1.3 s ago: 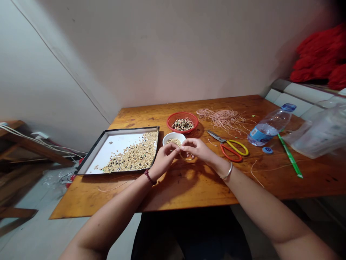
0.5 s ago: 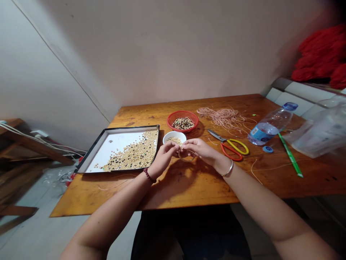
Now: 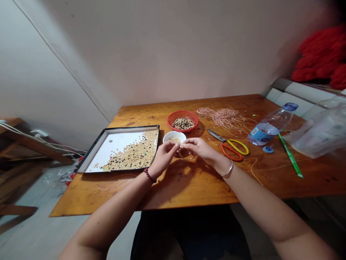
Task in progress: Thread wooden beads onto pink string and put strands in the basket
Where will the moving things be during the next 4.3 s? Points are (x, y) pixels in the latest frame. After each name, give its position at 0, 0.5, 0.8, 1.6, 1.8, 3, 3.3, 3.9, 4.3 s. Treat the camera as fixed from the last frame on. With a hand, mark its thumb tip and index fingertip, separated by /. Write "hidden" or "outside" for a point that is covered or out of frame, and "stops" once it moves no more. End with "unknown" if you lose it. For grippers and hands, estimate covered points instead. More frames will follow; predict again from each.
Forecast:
right hand: (182, 146)/(182, 149) (182, 146)/(185, 145) (182, 146)/(187, 145) (183, 143)/(185, 143) (182, 141)/(184, 147) (182, 139)/(185, 152) (181, 142)/(184, 152) (184, 139)/(183, 144) (186, 137)/(185, 142)

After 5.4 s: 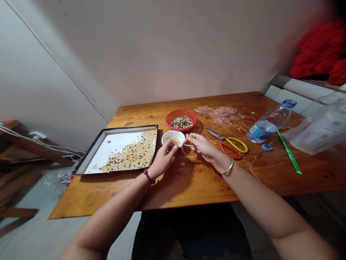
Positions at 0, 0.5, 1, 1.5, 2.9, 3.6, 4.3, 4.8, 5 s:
left hand: (179, 146)/(178, 150) (179, 149)/(182, 146) (184, 152)/(183, 153) (184, 154)/(186, 153) (178, 148)/(177, 148) (178, 148)/(177, 148) (177, 146)/(178, 144) stops
right hand: (184, 135)/(187, 141) (182, 137)/(185, 143) (182, 141)/(184, 146) (180, 143)/(183, 148) (179, 148)/(183, 140) (178, 148)/(186, 142) (179, 144)/(186, 141) (181, 142)/(186, 141) (179, 144)/(183, 141)

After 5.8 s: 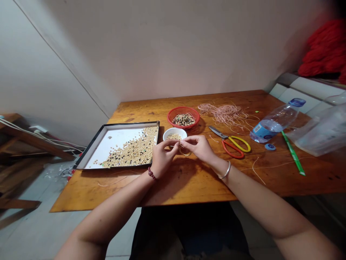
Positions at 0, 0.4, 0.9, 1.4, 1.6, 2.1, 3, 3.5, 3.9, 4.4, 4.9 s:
right hand: (180, 143)/(179, 143) (181, 143)/(179, 144) (180, 145)/(178, 146) (181, 144)/(180, 146) (180, 143)/(179, 145) (180, 146)/(179, 147) (181, 145)/(180, 144) (181, 143)/(181, 141) (182, 138)/(181, 141) (184, 137)/(184, 140) (185, 137)/(185, 140)

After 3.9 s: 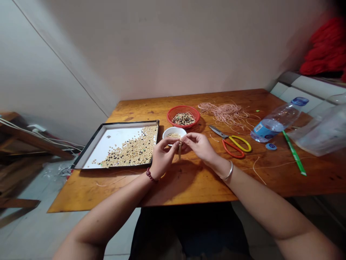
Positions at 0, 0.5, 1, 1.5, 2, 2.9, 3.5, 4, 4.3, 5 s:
wooden bead strand on pink string: (180, 149) (181, 147) (184, 147) (187, 149) stops
left hand: (180, 144)/(180, 141) (180, 145)/(180, 143) (182, 149)/(181, 150) (179, 145)/(182, 143) (184, 147)/(183, 146) stops

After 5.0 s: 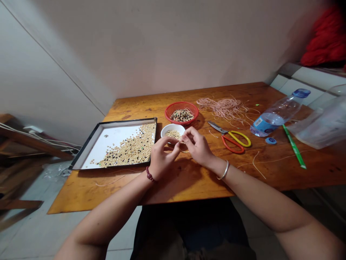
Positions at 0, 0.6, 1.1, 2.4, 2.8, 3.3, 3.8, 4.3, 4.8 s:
left hand: (180, 145)/(180, 144) (178, 145)/(178, 144) (179, 142)/(179, 140) (177, 143)/(177, 144) (175, 141)/(175, 142) (173, 143)/(173, 142) (174, 146)/(175, 146) (172, 147)/(172, 146) (173, 141)/(175, 139)
right hand: (183, 136)/(184, 139) (182, 137)/(183, 140) (183, 132)/(185, 136) (185, 131)/(187, 135) (186, 131)/(187, 138) (182, 134)/(184, 143) (184, 135)/(187, 145) (184, 136)/(190, 145) (186, 128)/(191, 138)

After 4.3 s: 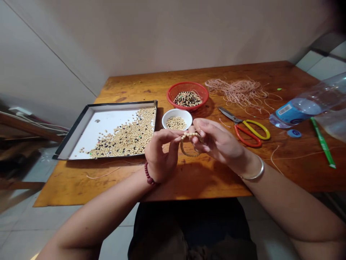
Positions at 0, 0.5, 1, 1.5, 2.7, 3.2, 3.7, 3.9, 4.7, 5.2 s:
wooden bead strand on pink string: (188, 141) (190, 137) (191, 135) (191, 133) (192, 136) (193, 138) stops
left hand: (178, 138)/(178, 138) (178, 131)/(182, 127) (188, 131)/(182, 123) (186, 131)/(186, 125) (183, 128)/(182, 132) (188, 131)/(190, 128) (190, 132)/(189, 130) (188, 131)/(187, 129) (186, 127)/(182, 125) (188, 128)/(187, 127)
right hand: (196, 124)/(203, 137) (197, 113)/(202, 128) (196, 116)/(202, 120) (198, 117)/(203, 117) (193, 126)/(195, 121) (193, 127)/(192, 123) (192, 129)/(192, 125) (194, 127)/(194, 124) (199, 110)/(203, 122) (186, 129)/(188, 125)

